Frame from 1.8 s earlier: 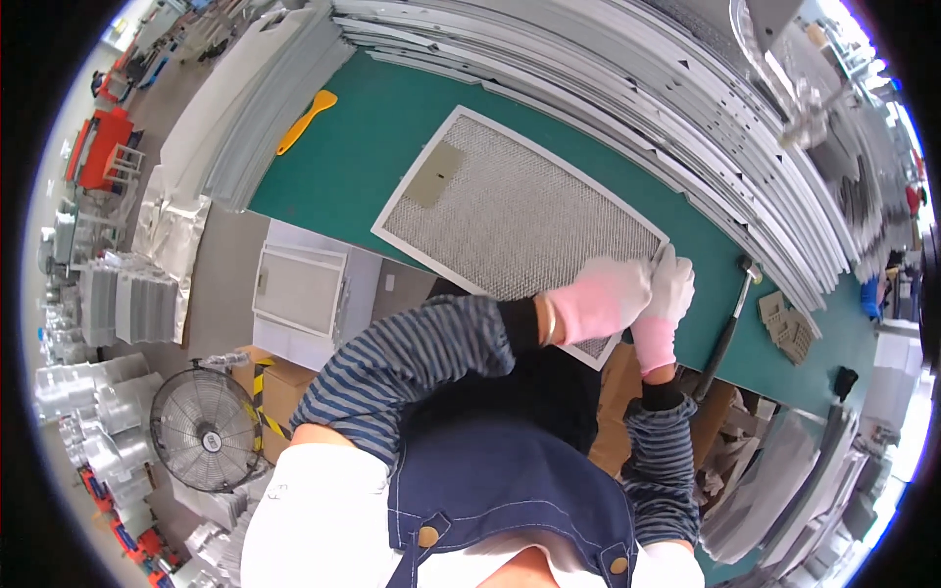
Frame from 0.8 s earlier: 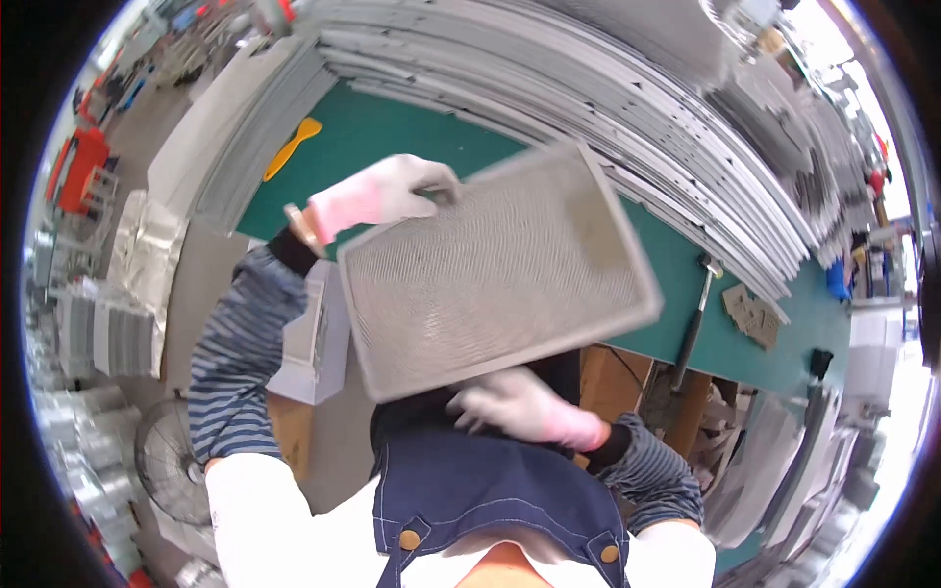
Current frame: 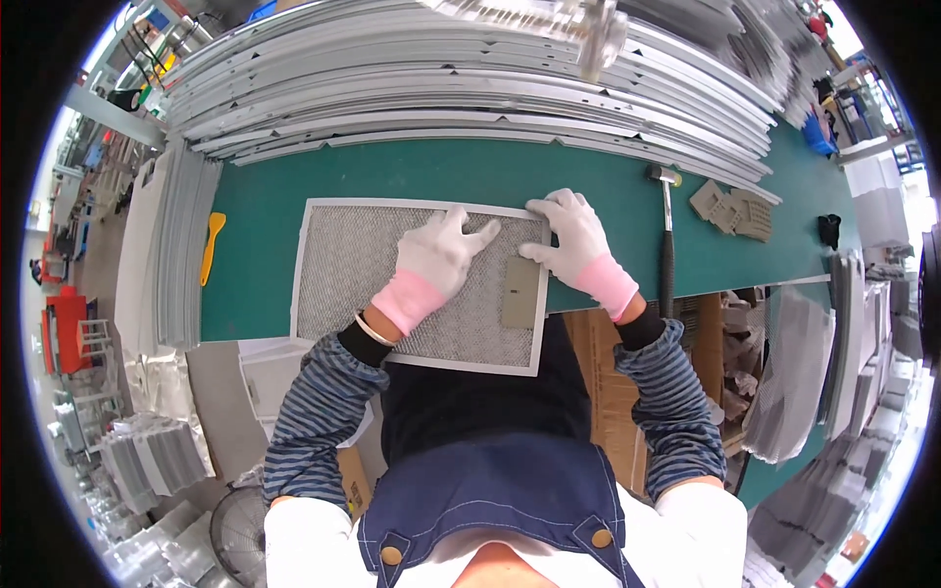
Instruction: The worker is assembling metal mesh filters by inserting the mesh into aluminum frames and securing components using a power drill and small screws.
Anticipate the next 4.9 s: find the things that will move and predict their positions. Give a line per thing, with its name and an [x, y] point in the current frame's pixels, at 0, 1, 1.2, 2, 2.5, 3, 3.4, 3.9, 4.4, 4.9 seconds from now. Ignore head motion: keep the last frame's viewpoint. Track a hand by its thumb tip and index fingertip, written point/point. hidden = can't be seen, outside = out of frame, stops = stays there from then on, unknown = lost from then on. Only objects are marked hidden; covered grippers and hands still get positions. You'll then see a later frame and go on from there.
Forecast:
aluminum-framed mesh filter: [419, 287] [419, 298] [372, 238] [476, 140] [446, 273] [425, 271] [394, 232] stops
small green-handled pick tool: hidden [217, 211] [217, 211] [217, 211] [217, 211] [249, 180] hidden hidden hidden [221, 248]
left hand: [468, 246]/[494, 226] [380, 350]/[390, 326] [329, 322]/[324, 287] [359, 244]/[360, 235] [234, 241]/[219, 242] [247, 200]/[248, 195] [485, 224]/[488, 194] [498, 213]/[501, 192] [471, 340]/[479, 306] [230, 260]/[219, 249]
right hand: [527, 252]/[532, 208] [558, 237]/[549, 225] [589, 280]/[567, 211] [536, 250]/[530, 236] [589, 334]/[580, 320] [525, 341]/[533, 267] [515, 212]/[535, 177] [509, 203]/[520, 194] [524, 199]/[529, 181] [495, 328]/[477, 292]

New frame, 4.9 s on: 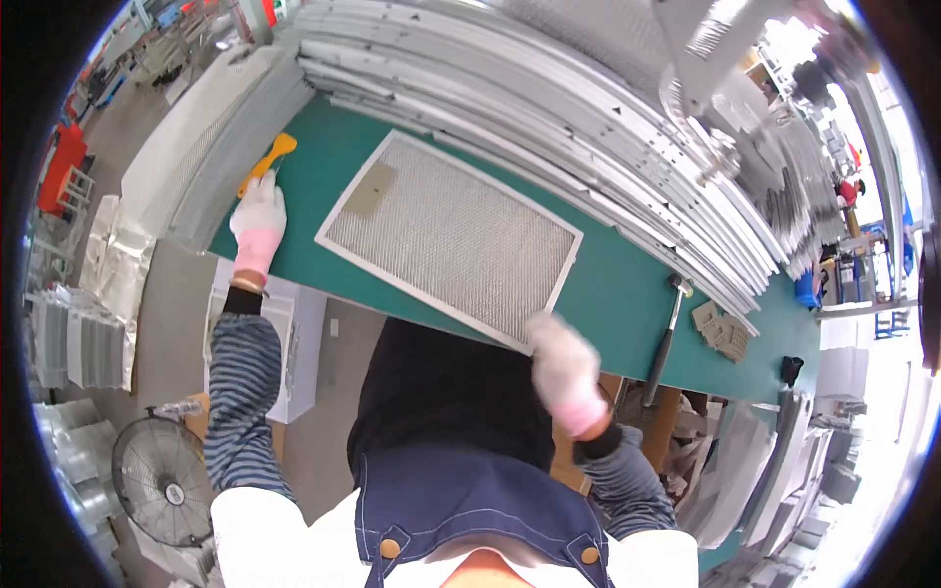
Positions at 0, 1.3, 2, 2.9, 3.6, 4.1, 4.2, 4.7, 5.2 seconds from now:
aluminum-framed mesh filter: [448, 238] [551, 149] [251, 339] [231, 345] stops
small green-handled pick tool: [275, 172] [289, 159] stops
notched fine metal mesh sheet: hidden hidden hidden [185, 129] hidden [528, 313] [530, 307] [500, 284] [501, 291]
notched coarse metal mesh sheet: hidden hidden hidden [599, 8] [751, 193] [801, 355] [745, 352] [506, 299] [503, 299]
left hand: [271, 189]/[265, 173] [374, 241]/[378, 224] [261, 359]/[267, 364] [274, 90]/[262, 61] unknown
right hand: [510, 362]/[509, 326] [589, 355]/[586, 332] [717, 221]/[721, 214] [645, 31]/[637, 5] [811, 77]/[810, 48] [873, 419]/[889, 400] [845, 417]/[868, 390] [569, 302]/[567, 277] [561, 302]/[557, 281]

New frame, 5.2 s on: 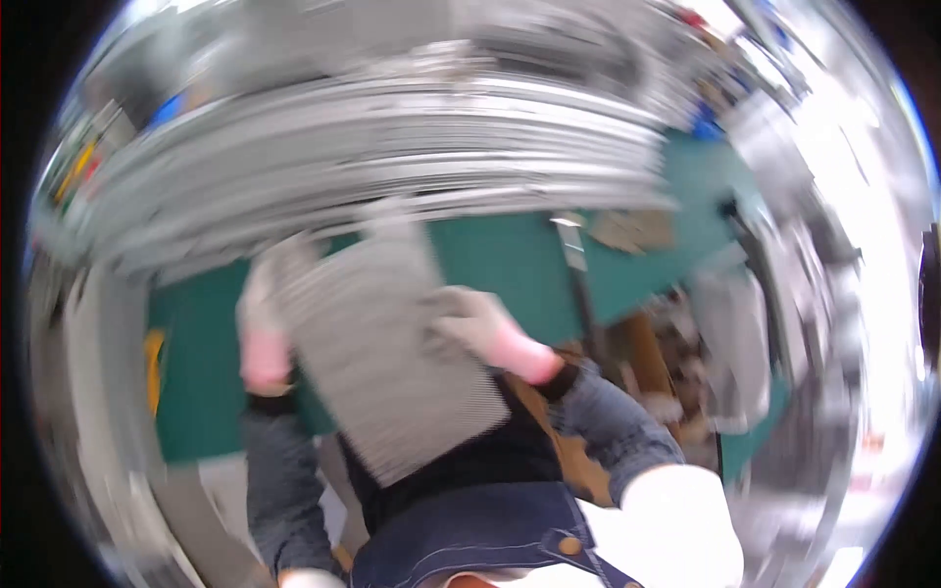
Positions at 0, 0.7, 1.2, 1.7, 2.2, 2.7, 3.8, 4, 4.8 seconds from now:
notched fine metal mesh sheet: [385, 353] [362, 344] [388, 345] [376, 352] [381, 353] [298, 341] [443, 417] [438, 413] [420, 415]
notched coarse metal mesh sheet: hidden [716, 322] [639, 338] [421, 367] [399, 367] [299, 340] hidden hidden hidden
gray-beige plastic latch: hidden [610, 229] [610, 229] [610, 229] [610, 229] [610, 229] [610, 229] [610, 227] [391, 275]
left hand: [293, 266]/[302, 244] [253, 261]/[267, 241] [257, 262]/[282, 247] [276, 267]/[284, 248] [267, 256]/[287, 230] [177, 276]/[199, 245] [402, 357]/[397, 349] [412, 338]/[407, 331] [408, 342]/[430, 294]
right hand: [446, 324]/[433, 303] [705, 374]/[731, 334] [846, 293]/[851, 292] [532, 258]/[536, 233] [423, 253]/[422, 245] [379, 347]/[383, 300] [542, 277]/[544, 258] [613, 237]/[612, 227] [399, 269]/[384, 256]

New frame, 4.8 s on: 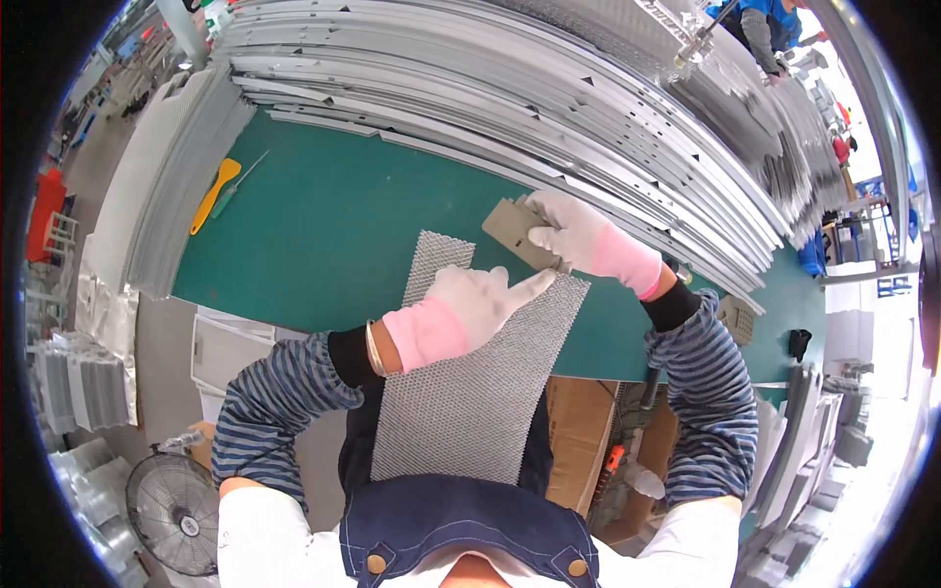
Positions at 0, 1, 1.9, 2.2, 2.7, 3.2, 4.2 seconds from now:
gray-beige plastic latch: [520, 232] [527, 259] [519, 274] [516, 282] [512, 264] [503, 256] [503, 261]
left hand: [499, 302]/[547, 271] [473, 267]/[467, 261] [441, 251]/[444, 214] [446, 254]/[461, 255] [459, 244]/[456, 229] [451, 259]/[448, 192] [449, 255]/[454, 238]
right hand: [533, 231]/[523, 212] [536, 259]/[521, 243] [508, 307]/[510, 287] [503, 315]/[510, 290] [508, 314]/[518, 260] [499, 275]/[506, 222] [526, 291]/[527, 267]

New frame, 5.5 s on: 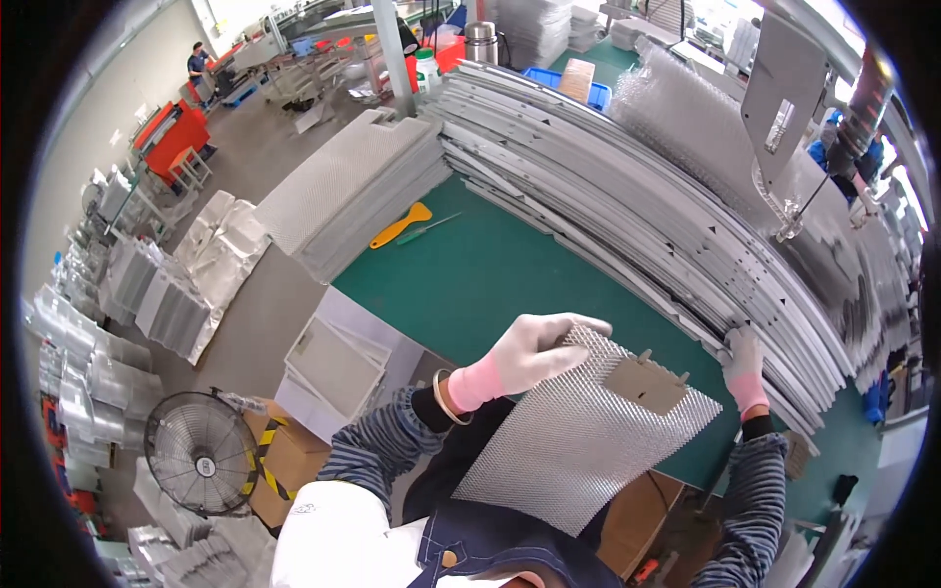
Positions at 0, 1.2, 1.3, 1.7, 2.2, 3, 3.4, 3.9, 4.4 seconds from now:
notched fine metal mesh sheet: [581, 434] [590, 449] [589, 451] [598, 456] [605, 467] [603, 470] [589, 439] [600, 444] [629, 448]
gray-beige plastic latch: [645, 384] [657, 401] [661, 406] [659, 424] [641, 422] [681, 418] [664, 380] [675, 394] [695, 396]
long aluminum frame strip: [698, 332] [646, 359] [646, 363] [659, 387] [653, 392] [669, 365] [650, 328] [665, 343] [688, 347]
left hand: [578, 352]/[598, 327] [587, 365]/[617, 339] [595, 368]/[623, 349] [573, 356]/[591, 308] [562, 354]/[577, 316] [603, 397]/[587, 387] [607, 328]/[603, 323] [624, 338]/[617, 334] [657, 332]/[645, 335]
right hand: [725, 355]/[727, 341] [699, 405]/[686, 379] [693, 405]/[682, 381] [716, 453]/[708, 428] [715, 470]/[715, 409] [685, 412]/[693, 369] [672, 376]/[675, 330] [683, 390]/[688, 344] [697, 387]/[701, 351]

